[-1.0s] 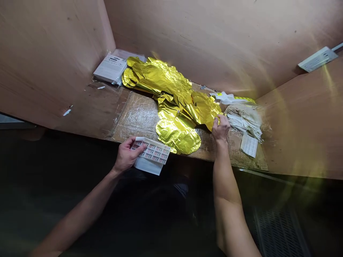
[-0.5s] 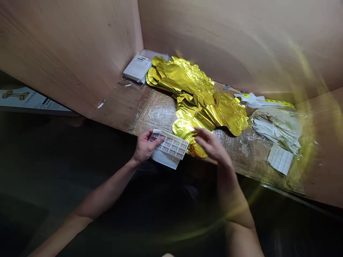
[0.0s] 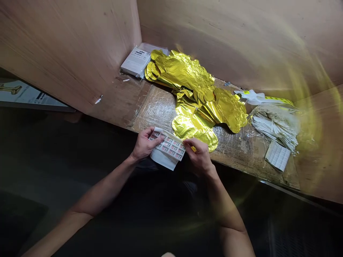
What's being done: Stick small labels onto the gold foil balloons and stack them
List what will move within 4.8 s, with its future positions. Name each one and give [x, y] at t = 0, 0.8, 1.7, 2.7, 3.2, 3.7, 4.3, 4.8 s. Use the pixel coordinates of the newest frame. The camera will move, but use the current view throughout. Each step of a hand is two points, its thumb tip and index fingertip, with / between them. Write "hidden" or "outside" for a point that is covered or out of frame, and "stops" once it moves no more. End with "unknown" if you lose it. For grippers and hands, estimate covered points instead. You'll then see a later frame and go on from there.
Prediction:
white label sheet: [168, 149] [166, 152] [166, 152] [175, 158] [179, 152] [184, 146] [180, 155] [180, 158]
gold foil balloon: [193, 125] [193, 125] [193, 125] [194, 124] [191, 124] [228, 98] [226, 107] [226, 107]
left hand: [214, 140]/[210, 135] [213, 143]/[210, 137] [214, 143]/[210, 138] [223, 158]/[228, 160] [225, 158]/[231, 160] [223, 146]/[222, 142] [226, 144]/[223, 143] [230, 152]/[228, 148]
right hand: [235, 146]/[232, 147] [233, 149]/[233, 149] [234, 150]/[231, 152] [238, 141]/[240, 141] [240, 136]/[246, 143] [285, 122]/[285, 117] [245, 149]/[245, 157] [243, 155]/[240, 156]

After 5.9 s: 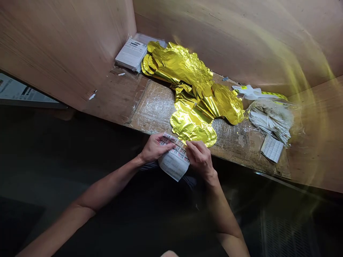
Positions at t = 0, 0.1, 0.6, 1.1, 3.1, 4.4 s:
white label sheet: [174, 158] [174, 158] [172, 160] [173, 161] [175, 162] [166, 164]
gold foil balloon: [192, 123] [192, 123] [192, 123] [192, 123] hidden [223, 109]
left hand: [226, 147]/[224, 144] [225, 147]/[223, 144] [225, 149]/[223, 147] [227, 151]/[225, 148] [227, 154]/[228, 145] [224, 153]/[233, 142]

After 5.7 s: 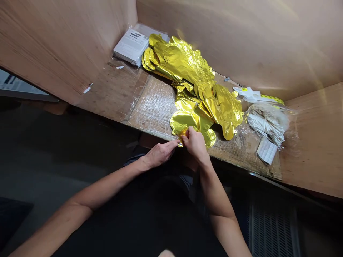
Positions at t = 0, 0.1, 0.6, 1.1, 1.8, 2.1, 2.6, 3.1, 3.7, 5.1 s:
white label sheet: hidden hidden hidden [173, 156] [172, 152] [169, 156] [160, 165] [171, 157] [169, 150] hidden
gold foil balloon: [192, 121] [191, 121] [192, 121] [230, 101] [225, 102] [225, 102] [225, 102] [225, 102] hidden hidden
gold foil balloon: hidden hidden hidden [191, 124] [191, 124] [191, 124] [191, 124] [192, 119] [225, 102] [216, 114]
left hand: [222, 151]/[232, 145] [222, 151]/[231, 144] [222, 154]/[230, 148] [227, 148]/[225, 141] [224, 142]/[219, 137] [222, 142]/[217, 137] [223, 155]/[228, 155] [223, 155]/[227, 156] [218, 139]/[214, 136] [220, 151]/[226, 151]
right hand: [233, 137]/[236, 137] [233, 136]/[237, 136] [237, 137]/[240, 141] [312, 109]/[298, 111] [236, 149]/[231, 142] [234, 153]/[229, 147] [235, 138]/[234, 142] [238, 136]/[240, 140] [271, 127]/[267, 124] [233, 134]/[237, 130]

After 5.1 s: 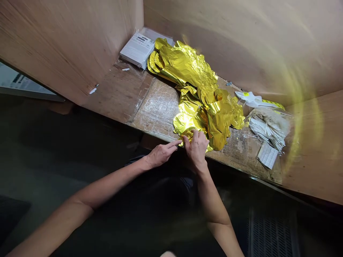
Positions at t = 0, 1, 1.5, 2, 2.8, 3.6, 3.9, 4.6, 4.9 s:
white label sheet: hidden [171, 158] [173, 157] [168, 156] stops
gold foil balloon: [190, 123] [227, 107] [230, 108] stops
left hand: [223, 154]/[229, 153] [226, 156]/[228, 155] [229, 150]/[223, 141] [227, 151]/[224, 141] [227, 153]/[227, 143] [227, 154]/[226, 147] [226, 153]/[227, 147] [225, 155]/[226, 150] [227, 156]/[228, 149]
right hand: [236, 137]/[240, 133] [300, 119]/[299, 122] [229, 144]/[225, 144] [230, 146]/[226, 143] [230, 146]/[230, 148] [228, 151]/[228, 148] [228, 152]/[226, 147] [228, 151]/[229, 153] [230, 152]/[228, 149]

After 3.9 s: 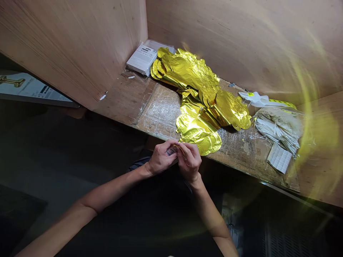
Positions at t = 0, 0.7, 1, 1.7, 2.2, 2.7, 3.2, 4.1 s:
white label sheet: [172, 151] [173, 153] [174, 153] hidden hidden [178, 158] [184, 150] [183, 159]
gold foil balloon: [198, 129] [198, 129] [198, 129] [198, 127] [199, 126] [235, 108] [233, 114] [233, 114]
left hand: [228, 154]/[229, 147] [227, 155]/[228, 150] [228, 156]/[230, 150] [226, 159]/[233, 157] [223, 158]/[230, 157] [229, 156]/[231, 153] [227, 143]/[221, 147] [231, 152]/[230, 150]
right hand: [230, 152]/[227, 147] [230, 152]/[230, 153] [231, 152]/[229, 149] [243, 140]/[242, 142] [242, 138]/[244, 139] [318, 110]/[302, 118] [242, 153]/[243, 151] [238, 153]/[234, 147]

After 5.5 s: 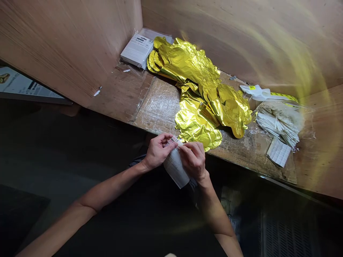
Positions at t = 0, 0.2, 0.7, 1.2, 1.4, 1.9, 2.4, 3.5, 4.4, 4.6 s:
white label sheet: [176, 163] [177, 163] [177, 161] [180, 161] [182, 158] [179, 155] [178, 156] [182, 153] stops
gold foil balloon: [197, 126] [197, 126] [196, 121] [228, 111] [229, 106] [229, 106] [229, 106] hidden hidden hidden
gold foil balloon: hidden hidden hidden [197, 124] [197, 124] [197, 124] [198, 121] hidden [229, 104] [229, 104]
left hand: [227, 145]/[223, 141] [228, 148]/[227, 146] [226, 150]/[229, 149] [230, 149]/[230, 148] [227, 144]/[224, 140] [228, 142]/[224, 139] [229, 149]/[230, 149] [230, 142]/[227, 141] [226, 138]/[221, 135] [231, 146]/[225, 141]
right hand: [233, 151]/[230, 150] [242, 138]/[241, 141] [239, 135]/[242, 136] [298, 112]/[292, 118] [283, 128]/[281, 127] [237, 150]/[234, 143] [244, 133]/[243, 136] unknown

